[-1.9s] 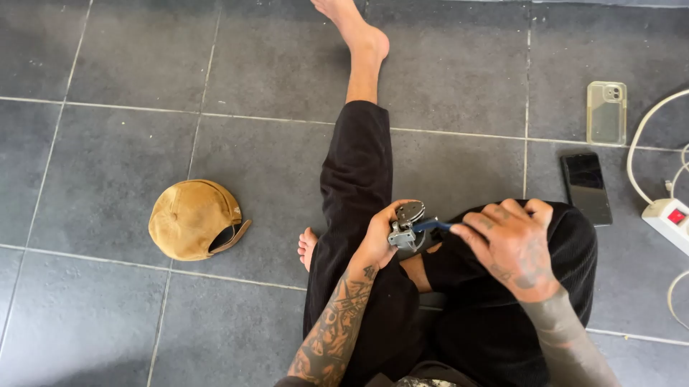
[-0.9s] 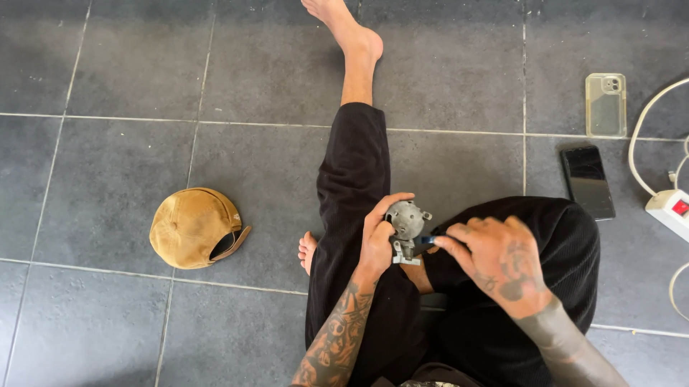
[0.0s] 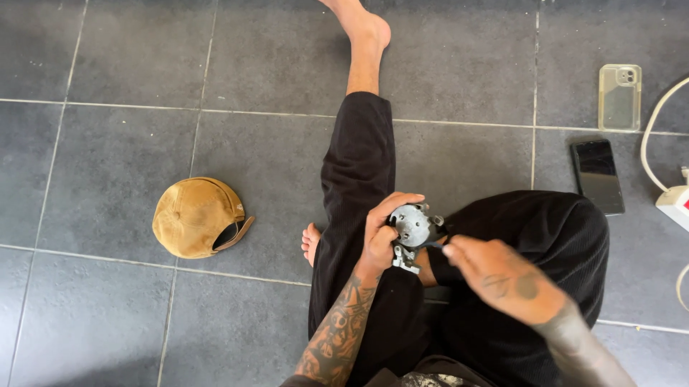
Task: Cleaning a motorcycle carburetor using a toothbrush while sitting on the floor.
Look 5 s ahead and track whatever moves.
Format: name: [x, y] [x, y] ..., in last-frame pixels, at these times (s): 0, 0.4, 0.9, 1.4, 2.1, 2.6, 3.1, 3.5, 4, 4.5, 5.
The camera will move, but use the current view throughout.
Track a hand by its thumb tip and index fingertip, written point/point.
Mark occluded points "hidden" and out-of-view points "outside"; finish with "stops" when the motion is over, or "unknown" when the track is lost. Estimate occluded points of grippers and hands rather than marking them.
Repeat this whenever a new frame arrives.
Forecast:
gray metal carburetor part: [411, 234] [402, 235] [414, 224] [411, 220] [399, 268] [376, 274] [381, 263] [380, 264] [409, 246] [400, 163] [382, 165]
blue toothbrush: [440, 245] [444, 252] [454, 242] [449, 238] [441, 297] [413, 313] [419, 298] [428, 252] [466, 248] [443, 165] [454, 147]
left hand: [398, 233]/[422, 201] [389, 236]/[409, 201] [400, 221]/[425, 198] [398, 217]/[419, 194] [385, 264]/[412, 238] [364, 273]/[387, 245] [368, 263]/[387, 235] [364, 269]/[381, 238] [395, 244]/[411, 213] [387, 159]/[401, 129] [367, 164]/[383, 136]
right hand: [446, 250]/[461, 273] [454, 256]/[480, 278] [459, 249]/[460, 238] [461, 246]/[456, 235] [452, 307]/[458, 311] [427, 328]/[420, 310] [433, 311]/[424, 293] [449, 259]/[441, 247] [485, 245]/[494, 235] [464, 168]/[469, 163] [470, 155]/[470, 158]

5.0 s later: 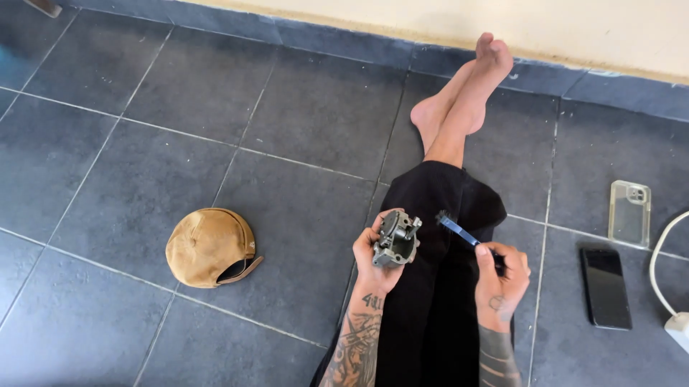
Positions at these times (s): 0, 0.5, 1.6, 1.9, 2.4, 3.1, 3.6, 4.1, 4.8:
gray metal carburetor part: [396, 239] [400, 247] [424, 278] [420, 275] [419, 276] [424, 276] [424, 276] [426, 277] [427, 283]
blue toothbrush: [467, 236] [464, 245] [493, 282] [512, 263] [516, 257] [497, 278] [500, 282] [487, 294] [486, 264]
left hand: [383, 235]/[402, 212] [388, 240]/[411, 221] [414, 264]/[449, 256] [410, 263]/[446, 254] [409, 263]/[446, 256] [414, 263]/[449, 253] [413, 263]/[449, 253] [414, 263]/[449, 253] [419, 265]/[454, 261]
right hand: [482, 248]/[482, 250] [479, 256]/[478, 254] [505, 286]/[514, 284] [525, 270]/[545, 269] [531, 262]/[548, 268] [514, 288]/[526, 284] [514, 289]/[529, 287] [503, 312]/[514, 291] [502, 265]/[506, 265]

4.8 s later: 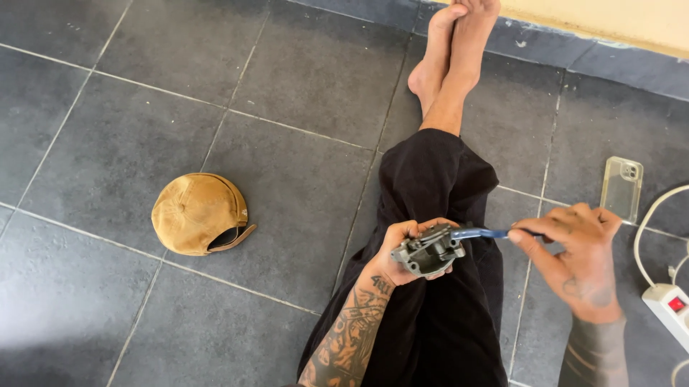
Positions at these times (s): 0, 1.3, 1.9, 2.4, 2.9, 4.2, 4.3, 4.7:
gray metal carburetor part: [430, 252] [424, 241] [440, 251] [444, 239] [438, 243] stops
blue toothbrush: [493, 233] [498, 256] [470, 274] [471, 271] [492, 268] [521, 259] [536, 249] [513, 267]
left hand: [423, 234]/[458, 230] [413, 230]/[444, 214] [427, 244]/[459, 229] [431, 233]/[455, 217] [426, 235]/[455, 218] stops
right hand: [509, 234]/[513, 235] [515, 265]/[523, 265] [482, 279]/[488, 271] [490, 281]/[483, 270] [516, 286]/[517, 272] [545, 279]/[539, 260] [558, 271]/[556, 254] [538, 288]/[536, 265]

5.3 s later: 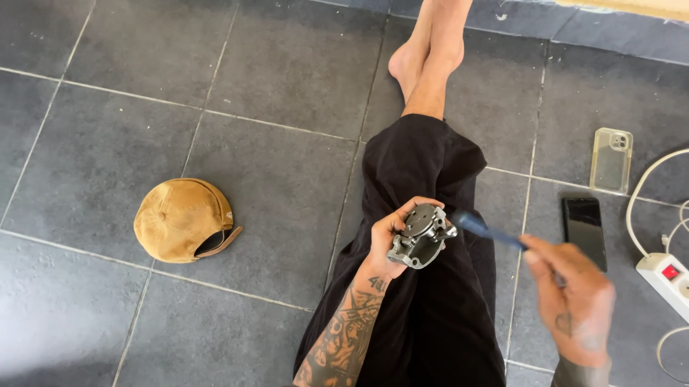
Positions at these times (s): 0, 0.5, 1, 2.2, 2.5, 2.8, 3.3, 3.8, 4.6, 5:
gray metal carburetor part: [420, 235] [420, 236] [419, 238] [419, 238] [418, 238] [406, 249] [425, 254] [423, 250] [432, 251] [428, 244]
blue toothbrush: [504, 238] [494, 246] [490, 250] [502, 246] [489, 256] [476, 245] [455, 255] [465, 244] [467, 260] [466, 250]
left hand: [411, 223]/[442, 209] [410, 225]/[443, 210] [410, 226]/[444, 212] [410, 226]/[443, 212] [408, 224]/[445, 213] [401, 231]/[437, 228] [430, 231]/[455, 240] [417, 233]/[445, 233] [424, 238]/[444, 236] [420, 229]/[439, 228]
right hand: [528, 264]/[526, 242] [522, 267]/[515, 249] [517, 272]/[511, 247] [533, 262]/[528, 247] [515, 271]/[511, 253] [505, 249]/[497, 242] [480, 251]/[472, 246] [490, 246]/[486, 237] [493, 252]/[488, 254] [485, 250]/[491, 244]

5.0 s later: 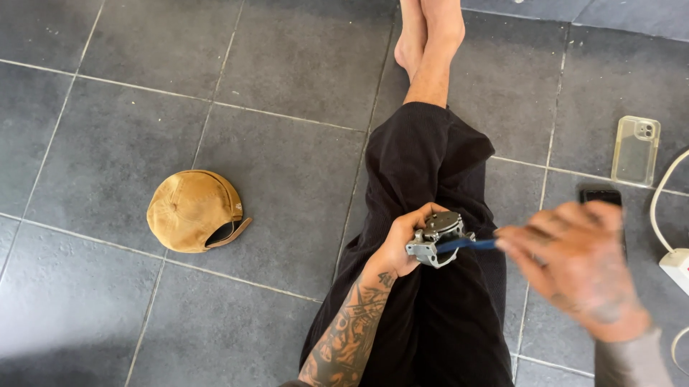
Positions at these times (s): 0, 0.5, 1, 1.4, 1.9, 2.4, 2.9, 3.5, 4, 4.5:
gray metal carburetor part: [438, 238] [440, 228] [443, 235] [437, 239] [426, 246] [428, 254] [418, 257] [419, 229] [430, 230] [421, 236]
blue toothbrush: [477, 244] [467, 249] [468, 255] [480, 255] [463, 271] [459, 278] [458, 312] [495, 277] [454, 275] [461, 274]
left hand: [430, 222]/[449, 222] [427, 221]/[443, 209] [429, 231]/[447, 208] [424, 237]/[447, 206] [412, 243]/[439, 210] [414, 250]/[440, 216] [405, 241]/[436, 224] [406, 218]/[433, 201] [412, 206]/[458, 196] [412, 217]/[443, 198]
right hand: [497, 245]/[504, 238] [478, 256]/[483, 245] [483, 266]/[479, 256] [496, 259]/[486, 267] [477, 289]/[470, 275] [474, 301]/[469, 281] [493, 338]/[475, 304] [515, 307]/[507, 278] [477, 290]/[459, 274] [497, 288]/[477, 275]

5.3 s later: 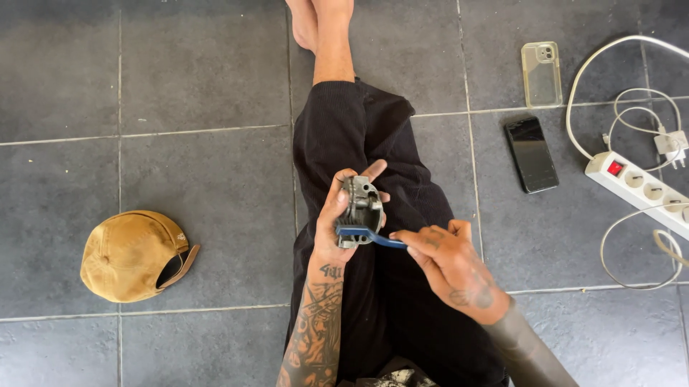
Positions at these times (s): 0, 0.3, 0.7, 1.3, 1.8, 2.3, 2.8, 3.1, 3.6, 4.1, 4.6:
gray metal carburetor part: [358, 211] [361, 211] [360, 210] [342, 211] [352, 210] [360, 206] [362, 211] [360, 211] [377, 213] [413, 212] [387, 223]
blue toothbrush: [382, 240] [400, 218] [447, 186] [375, 228] [412, 232] [432, 211] [432, 215] [419, 219] [445, 215] [441, 189] [399, 247]
left hand: [344, 194]/[356, 178] [350, 190]/[361, 177] [349, 189]/[356, 175] [320, 183]/[344, 174] [333, 180]/[360, 174] [347, 182]/[366, 172] [349, 193]/[362, 174] [348, 190]/[360, 173] [365, 204]/[380, 178] [408, 206]/[413, 178] [382, 215]/[393, 188]
right hand: [411, 248]/[393, 238] [435, 225]/[414, 221] [460, 211]/[453, 203] [403, 240]/[383, 225] [430, 237]/[429, 246] [451, 218]/[453, 236] [450, 221]/[473, 244] [439, 223]/[440, 236] [465, 231]/[456, 243] [439, 217]/[433, 208] [394, 275]/[401, 246]

